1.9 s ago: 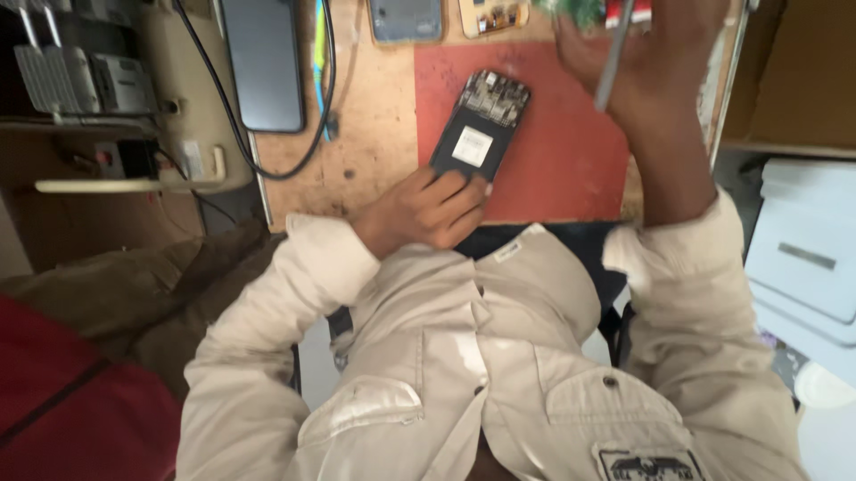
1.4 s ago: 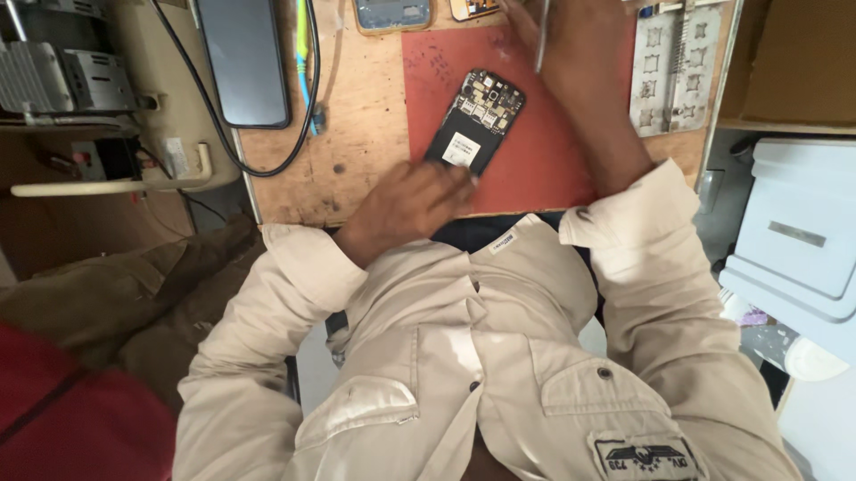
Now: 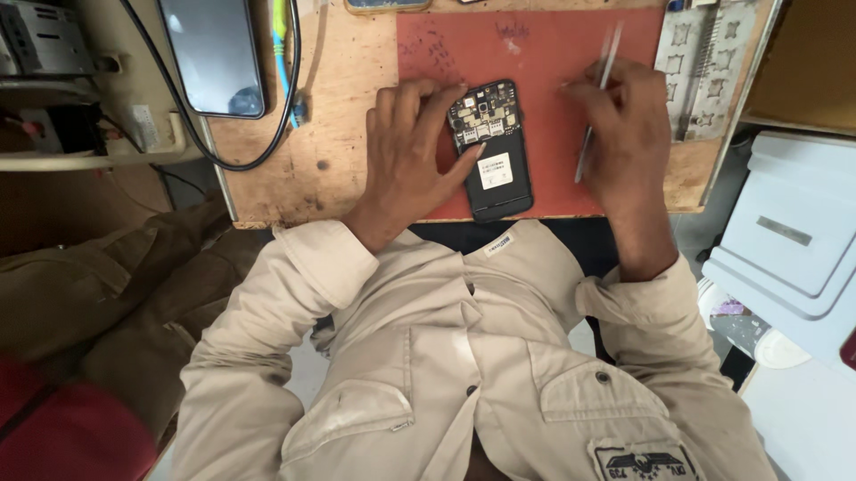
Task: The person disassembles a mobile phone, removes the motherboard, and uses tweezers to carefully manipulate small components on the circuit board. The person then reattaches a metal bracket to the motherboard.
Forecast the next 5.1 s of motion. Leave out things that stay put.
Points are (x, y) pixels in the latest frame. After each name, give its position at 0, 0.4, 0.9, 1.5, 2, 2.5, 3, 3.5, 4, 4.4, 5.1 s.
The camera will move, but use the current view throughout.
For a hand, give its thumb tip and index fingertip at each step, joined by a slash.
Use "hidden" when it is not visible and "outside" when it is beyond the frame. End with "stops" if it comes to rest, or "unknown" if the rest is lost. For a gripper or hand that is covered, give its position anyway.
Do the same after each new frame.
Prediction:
metal tweezers: (598, 103) (575, 93) (570, 75) stops
left hand: (475, 154)/(459, 89) (473, 154)/(458, 85) (468, 149)/(452, 94) (462, 125)/(461, 95) (462, 115)/(453, 107) (455, 116)/(462, 98) (441, 114)/(450, 104) (458, 114)/(452, 105) (449, 107)/(445, 104) (451, 109)/(439, 108) (456, 98)/(456, 92)
right hand: (589, 110)/(569, 92) (590, 119)/(568, 95) (498, 152)/(511, 105) stops

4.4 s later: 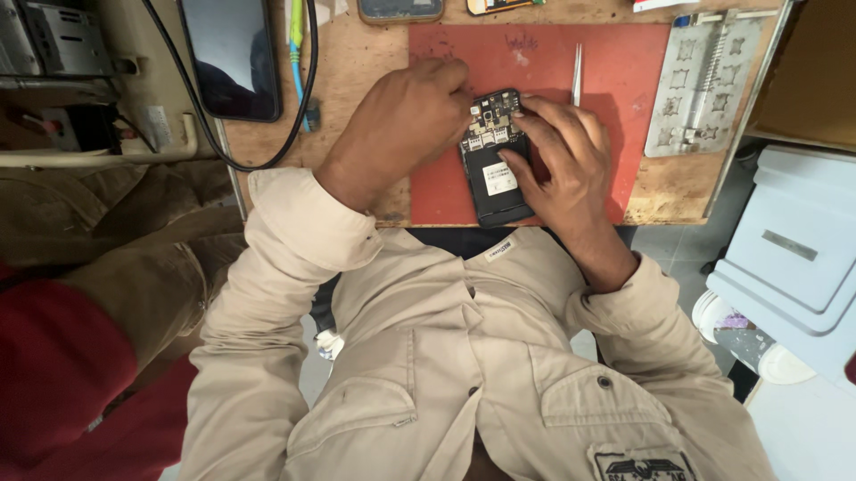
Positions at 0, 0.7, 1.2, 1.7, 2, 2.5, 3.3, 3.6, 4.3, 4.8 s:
black smartphone body: (496, 158) (496, 157) (496, 159) (495, 159) (494, 159) (492, 159) (498, 165) (499, 157) (547, 155) (522, 142)
tiny phone camera module: hidden hidden hidden hidden hidden (453, 106) (411, 56) (431, 51) stops
left hand: (459, 113)/(447, 112) (464, 103)/(464, 97) (463, 109)/(459, 93) (469, 110)/(458, 101) (468, 107)/(460, 98) (456, 100)/(454, 87) (409, 59)/(405, 52) (412, 77)/(426, 43) (430, 99)/(446, 75) (394, 77)/(411, 48)
right hand: (503, 152)/(520, 116) (503, 154)/(518, 115) (503, 154)/(517, 116) (503, 153)/(517, 116) (504, 154)/(516, 119) (503, 156)/(516, 120) (508, 156)/(521, 119) (476, 193)/(504, 120) (605, 168)/(527, 123) (518, 186)/(522, 121)

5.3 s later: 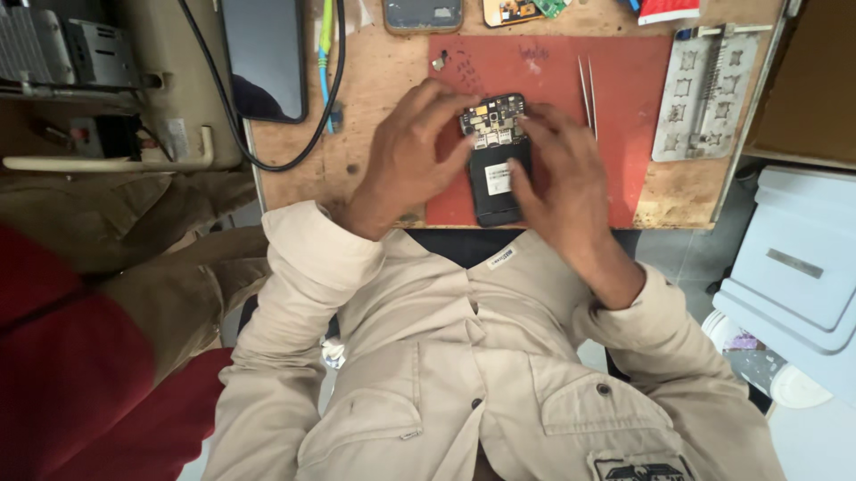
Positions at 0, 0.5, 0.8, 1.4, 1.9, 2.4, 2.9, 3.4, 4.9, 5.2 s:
black smartphone body: (498, 159) (496, 162) (497, 163) (497, 162) (523, 135) (584, 103) (575, 103) stops
black phone motherboard: (492, 122) (493, 123) (494, 122) (452, 75) (448, 68) (481, 96) (501, 153) stops
left hand: (471, 140)/(472, 99) (482, 154)/(471, 98) (482, 150)/(471, 100) (427, 85)/(439, 92) (418, 79)/(435, 98) (453, 109)/(467, 103) (482, 187)/(477, 145) (490, 180)/(487, 132) stops
right hand: (514, 166)/(524, 122) (531, 137)/(532, 115) (520, 152)/(530, 108) (508, 162)/(532, 104) (518, 180)/(538, 104) (557, 148)/(574, 101) (553, 144)/(561, 113) (520, 160)/(526, 147) (566, 130)/(565, 127) (529, 147)/(535, 134)

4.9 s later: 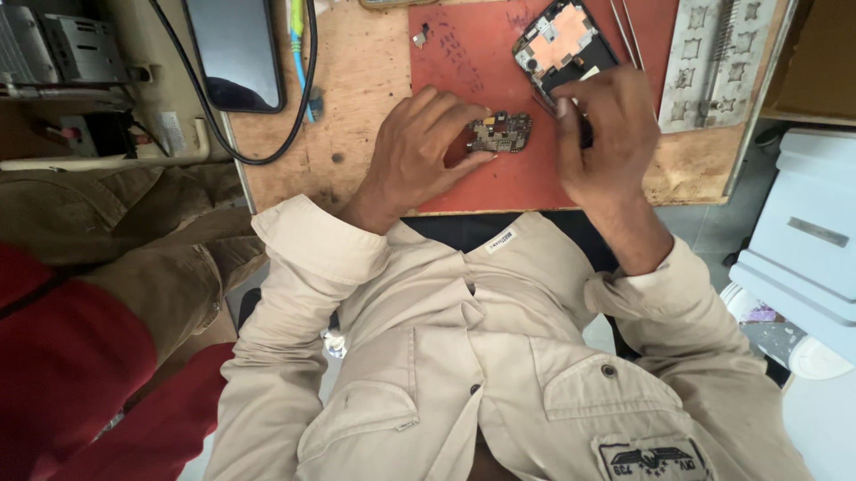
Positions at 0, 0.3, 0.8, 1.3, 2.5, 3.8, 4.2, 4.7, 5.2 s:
black phone motherboard: (499, 132) (495, 131) (492, 132) (490, 132) (498, 129) (487, 95) (489, 118) (490, 126) (483, 127)
metal tweezers: (630, 43) (630, 43) (630, 43) (630, 43) (630, 43) (592, 32) (579, 63) (588, 131) (566, 136)
left hand: (489, 157)/(484, 112) (490, 156)/(483, 108) (487, 161)/(477, 110) (483, 155)/(476, 111) (484, 157)/(481, 108) (480, 116)/(471, 78) (476, 141)/(472, 99) (458, 98)/(462, 96) (456, 104)/(452, 99)
right hand: (567, 102)/(566, 98) (527, 123)/(532, 108) (518, 121)/(519, 109) (522, 108)/(526, 103) (560, 136)/(577, 128) (604, 51)/(614, 50) (590, 88)/(592, 69) (587, 122)/(590, 106) (555, 130)/(569, 118)

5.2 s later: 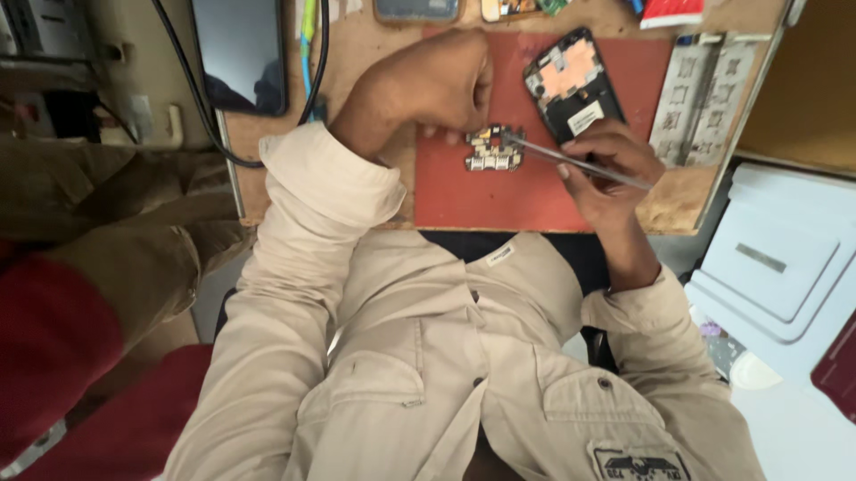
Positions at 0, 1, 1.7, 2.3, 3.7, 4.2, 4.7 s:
metal tweezers: (578, 163) (583, 170) (600, 170) (593, 169) (581, 162) (580, 161) (572, 161)
left hand: (470, 124)/(466, 119) (472, 118)/(470, 114) (471, 118)/(470, 115) (470, 119)/(469, 117) (471, 121)/(471, 118) (483, 126)/(484, 115) (485, 127)/(488, 118)
right hand: (559, 158)/(572, 148) (551, 160)/(553, 154) (564, 156)/(567, 154) (557, 159)/(561, 151) (548, 152)/(561, 141) (550, 151)/(561, 139) (544, 151)/(554, 136)

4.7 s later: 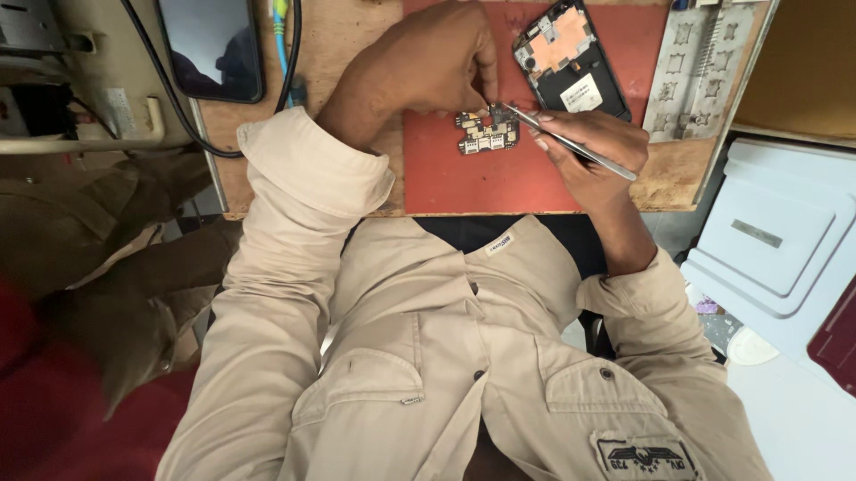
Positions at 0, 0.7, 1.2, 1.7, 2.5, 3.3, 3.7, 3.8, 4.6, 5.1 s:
metal tweezers: (568, 142) (563, 145) (566, 144) (563, 144) (570, 142) (567, 144) (564, 147) (560, 149) (561, 150) (542, 158)
right hand: (538, 132)/(548, 116) (533, 129)/(538, 118) (535, 130)/(540, 117) (534, 131)/(538, 117) (539, 126)/(543, 114) (535, 129)/(541, 118) (533, 129)/(538, 119) (529, 130)/(534, 122) (532, 129)/(534, 118) (520, 131)/(525, 127)

